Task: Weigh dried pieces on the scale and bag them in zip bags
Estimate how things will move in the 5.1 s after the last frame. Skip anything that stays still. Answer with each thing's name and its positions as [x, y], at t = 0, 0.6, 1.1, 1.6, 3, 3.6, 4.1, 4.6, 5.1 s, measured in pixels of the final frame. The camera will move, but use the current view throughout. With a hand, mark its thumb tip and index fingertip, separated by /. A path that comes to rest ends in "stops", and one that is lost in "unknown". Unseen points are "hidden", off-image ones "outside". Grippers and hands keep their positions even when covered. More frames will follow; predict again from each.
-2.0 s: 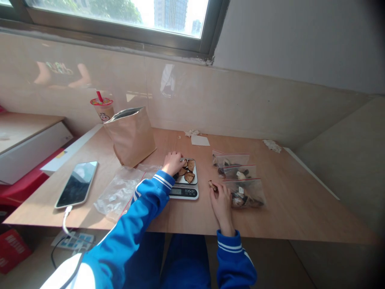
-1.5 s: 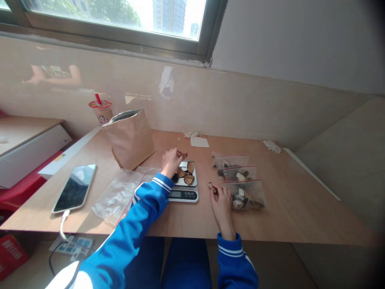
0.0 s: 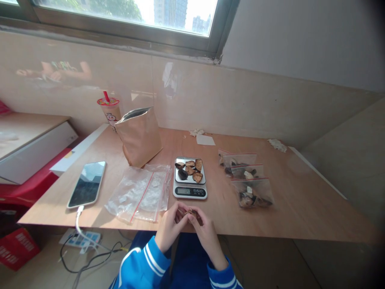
clear zip bag with red seal: [129, 193] [129, 193] [129, 193] [129, 193] [129, 193] [129, 193] [130, 190] [168, 194] [167, 174]
dark curved dried slice: [195, 215] [213, 203] [225, 195] [227, 192] hidden [222, 186] [225, 187] stops
left hand: [191, 213]/[189, 212] [190, 214]/[190, 212] [188, 210]/[189, 213] [176, 164]/[180, 162] [168, 185]/[171, 182] [145, 191]/[141, 185] [140, 191]/[137, 195] [155, 191]/[155, 196] [151, 166]/[152, 175]
right hand: [188, 213]/[185, 210] [194, 210]/[189, 209] [221, 192]/[228, 182] [224, 192]/[224, 187] [171, 188]/[172, 176] [221, 189]/[222, 181] [227, 190]/[223, 180] [183, 189]/[182, 203] [197, 184]/[193, 177]

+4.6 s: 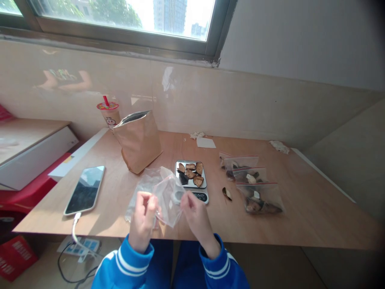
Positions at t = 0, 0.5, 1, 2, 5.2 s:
clear zip bag with red seal: [167, 199] [166, 178] [168, 180] [167, 183] [168, 185]
first batch of dried slices: [191, 173] [191, 173] [190, 172] [188, 172] [168, 188]
left hand: [154, 196]/[154, 202] [150, 170]/[151, 179] [154, 176]/[156, 185] [153, 182]/[156, 189] unknown
right hand: [183, 194]/[182, 208] [198, 188]/[193, 180] [203, 175]/[200, 172] [187, 176]/[185, 172] [177, 200]/[188, 174]

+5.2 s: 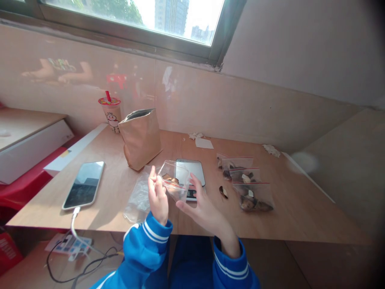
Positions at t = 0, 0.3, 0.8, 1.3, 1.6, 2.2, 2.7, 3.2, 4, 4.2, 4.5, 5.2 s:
clear zip bag with red seal: [173, 181] [180, 184] [181, 196] [174, 202] [171, 199] [175, 207] [182, 199] [186, 204] stops
first batch of dried slices: [171, 184] [181, 191] [179, 202] [170, 206] [168, 205] [172, 214] [183, 204] [187, 208] stops
right hand: [181, 196]/[190, 172] [195, 187]/[192, 178] [209, 191]/[198, 186] [198, 189]/[205, 203] [188, 197]/[186, 199] [191, 197]/[201, 208] [199, 193]/[194, 193] [209, 192]/[204, 191] [215, 195]/[206, 195] [208, 195]/[206, 195] [208, 195]/[206, 194] [205, 197]/[201, 193]

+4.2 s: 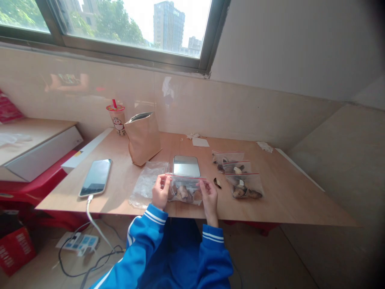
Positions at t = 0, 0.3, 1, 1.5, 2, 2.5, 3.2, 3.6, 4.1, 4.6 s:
left hand: [169, 177]/[169, 178] [170, 177]/[169, 178] [173, 180]/[172, 179] [174, 180]/[174, 178] [176, 182]/[174, 181] [178, 184]/[177, 182] [182, 187]/[181, 188] [182, 187]/[181, 188] [185, 188]/[185, 186] [184, 184]/[184, 184]
right hand: [200, 182]/[199, 183] [201, 182]/[200, 183] [198, 183]/[195, 182] [199, 184]/[195, 182] [195, 184]/[194, 184] [191, 186]/[189, 183] [190, 188]/[187, 186] [189, 186]/[189, 186] [189, 187]/[188, 185] [188, 183]/[186, 187]

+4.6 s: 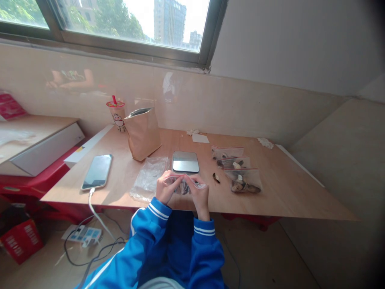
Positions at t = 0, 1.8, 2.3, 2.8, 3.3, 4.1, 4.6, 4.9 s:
brown paper pouch: [143, 135] [142, 133] [155, 149] [155, 153] [156, 157] [152, 143] [151, 139] [151, 139]
clear zip bag with red seal: [183, 185] [217, 158] stops
first batch of dried slices: [183, 188] [218, 162] stops
dark curved dried slice: [216, 177] [205, 159] hidden hidden hidden [185, 145] [191, 153] [196, 152]
second batch of dried slices: hidden hidden hidden hidden hidden [176, 144] [185, 157] [186, 157]
left hand: [183, 178]/[183, 178] [145, 154]/[137, 149] [145, 156]/[143, 150] unknown
right hand: [187, 177]/[185, 180] [207, 161]/[202, 155] [183, 153]/[174, 146] [161, 161]/[158, 160] [157, 157]/[145, 156] [179, 142]/[173, 138] [187, 151]/[184, 150] [192, 148]/[191, 148]

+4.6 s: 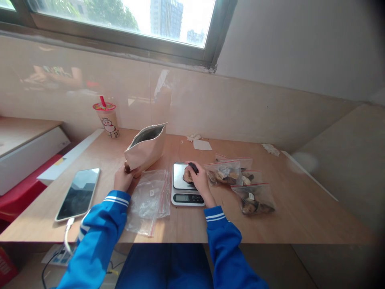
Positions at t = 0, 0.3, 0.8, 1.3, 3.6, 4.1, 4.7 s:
brown paper pouch: [146, 149] [146, 149] [146, 149] [145, 148] [152, 168] [150, 156] [135, 145]
dark curved dried slice: [194, 167] [200, 164] [198, 158] [189, 165] hidden hidden hidden
third batch of dried slices: hidden hidden hidden hidden [164, 180] [202, 172] [195, 176]
left hand: [138, 167]/[134, 164] [138, 167]/[135, 165] [139, 168]/[135, 165] [139, 167]/[135, 165] [131, 167]/[131, 159] [128, 169]/[129, 162] [134, 165]/[127, 162]
right hand: [190, 165]/[186, 163] [196, 161]/[194, 160] [195, 156]/[193, 155] [188, 165]/[184, 162] [159, 182]/[151, 180] [196, 168]/[193, 169] [199, 169]/[191, 166]

